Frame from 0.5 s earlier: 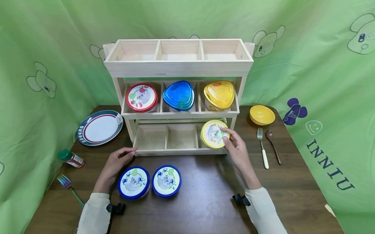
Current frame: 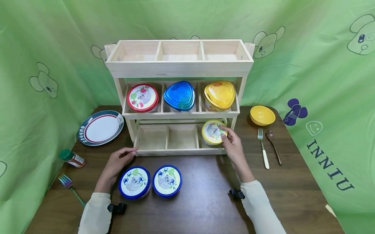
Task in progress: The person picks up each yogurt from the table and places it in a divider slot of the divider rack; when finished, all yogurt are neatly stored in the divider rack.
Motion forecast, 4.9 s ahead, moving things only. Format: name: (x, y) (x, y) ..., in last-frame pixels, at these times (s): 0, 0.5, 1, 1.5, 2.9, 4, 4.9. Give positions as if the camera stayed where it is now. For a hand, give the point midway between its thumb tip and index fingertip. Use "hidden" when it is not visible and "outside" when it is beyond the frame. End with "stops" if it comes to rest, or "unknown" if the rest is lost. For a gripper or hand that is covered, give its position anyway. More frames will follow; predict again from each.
yogurt cup with blue lid: (167, 181) (167, 181) (167, 181) (167, 181) (192, 185) (203, 141) (186, 132)
right hand: (224, 131) (228, 134) (230, 140) (192, 162) (199, 183) (212, 142) (194, 133)

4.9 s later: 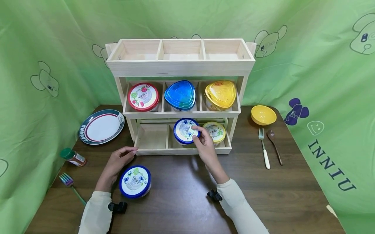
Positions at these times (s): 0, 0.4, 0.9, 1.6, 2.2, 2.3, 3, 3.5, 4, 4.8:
yogurt cup with blue lid: (136, 182) (136, 182) (136, 182) (136, 182) (136, 182) (135, 181) (134, 188) (156, 191) (181, 170) (170, 148)
right hand: (195, 133) (190, 134) (193, 139) (184, 150) (147, 175) (145, 178) (141, 187) (163, 186) (190, 168) (180, 148)

